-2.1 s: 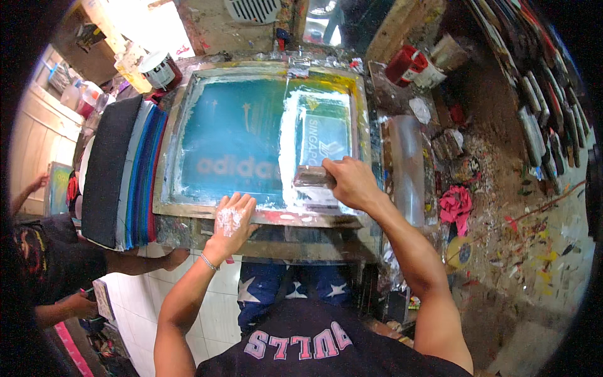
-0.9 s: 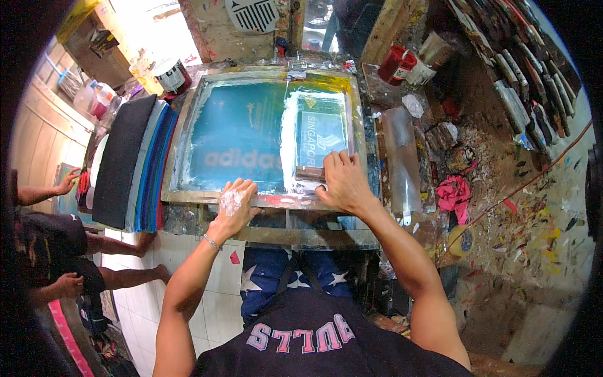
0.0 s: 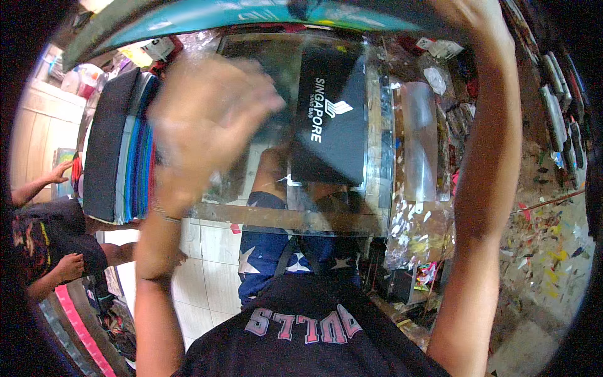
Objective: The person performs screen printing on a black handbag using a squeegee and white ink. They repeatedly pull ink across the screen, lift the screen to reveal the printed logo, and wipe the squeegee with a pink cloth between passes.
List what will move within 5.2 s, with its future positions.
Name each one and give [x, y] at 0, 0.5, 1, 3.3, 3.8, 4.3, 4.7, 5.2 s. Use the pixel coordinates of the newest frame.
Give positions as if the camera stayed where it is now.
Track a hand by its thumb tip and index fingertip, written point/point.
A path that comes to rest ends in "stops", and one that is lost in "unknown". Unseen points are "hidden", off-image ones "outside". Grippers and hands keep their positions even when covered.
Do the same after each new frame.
wooden screen printing frame with teal mesh: [264, 17] outside outside hidden hidden hidden [266, 99] [268, 111]
wooden squeegee with white ink: hidden hidden hidden hidden hidden hidden [323, 113] [319, 131]
black bag with white Singapore logo: [329, 113] [336, 118] [223, 165] hidden hidden hidden hidden hidden
plain black bag: [106, 146] [106, 146] [106, 146] [328, 127] [329, 126] [345, 108] hidden hidden
left hand: [277, 107]/[264, 87] [322, 177]/[319, 169] [166, 144]/[163, 147] [293, 176]/[291, 129] [292, 178]/[291, 130] [254, 56]/outside [253, 182]/[250, 157] [264, 193]/[261, 174]

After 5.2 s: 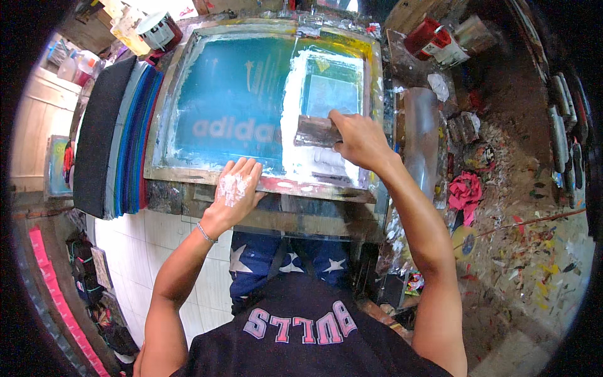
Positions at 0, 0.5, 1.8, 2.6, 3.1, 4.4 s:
wooden squeegee with white ink: [318, 132] [316, 157] [319, 145] [321, 145] [327, 74] [330, 106]
right hand: [334, 144]/[339, 127] [339, 160]/[341, 151] [340, 145]/[335, 138] [340, 150]/[338, 142] [344, 78]/[340, 72] [347, 118]/[349, 106]

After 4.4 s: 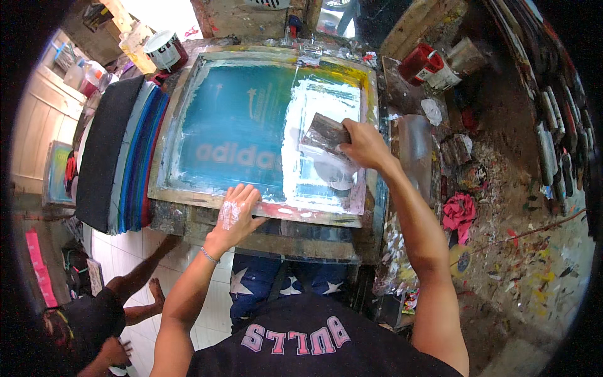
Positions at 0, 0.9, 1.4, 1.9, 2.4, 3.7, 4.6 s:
wooden squeegee with white ink: [328, 135] [343, 153] [260, 152] [238, 153] [238, 153] [293, 193] [269, 196]
small pink cloth scrap: hidden hidden hidden [452, 213] [448, 231] [387, 194] [304, 199]
crumpled pink rag bundle: [459, 215] [459, 215] [459, 215] [457, 206] [458, 214] [453, 227] [453, 227]
left hand: [262, 219]/[257, 202] [327, 213]/[315, 185] [230, 164]/[241, 159] [206, 170]/[218, 162] [207, 167]/[215, 160] [278, 210]/[282, 197] [258, 214]/[267, 201]
right hand: [344, 146]/[346, 134] [354, 154]/[343, 146] [401, 223]/[400, 219] [449, 218]/[454, 213] [448, 230]/[449, 230] [397, 199]/[395, 186] [310, 208]/[310, 199]

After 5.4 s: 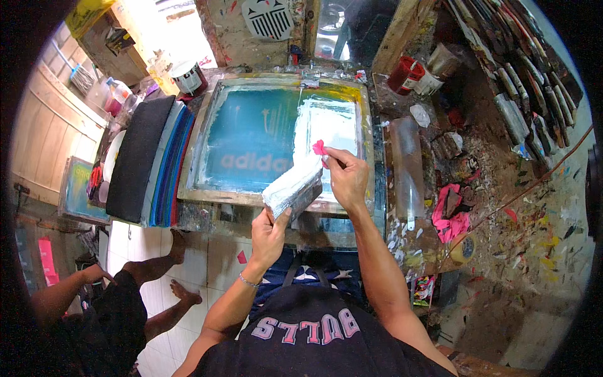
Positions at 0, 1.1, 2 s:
wooden squeegee with white ink: [294, 189] [295, 179] [296, 164]
small pink cloth scrap: [319, 148] [309, 151] [303, 159]
left hand: [288, 208]/[288, 202] [293, 201]/[288, 197] [290, 182]/[286, 178]
right hand: [327, 156]/[325, 147] [318, 161]/[311, 151] [307, 163]/[298, 156]

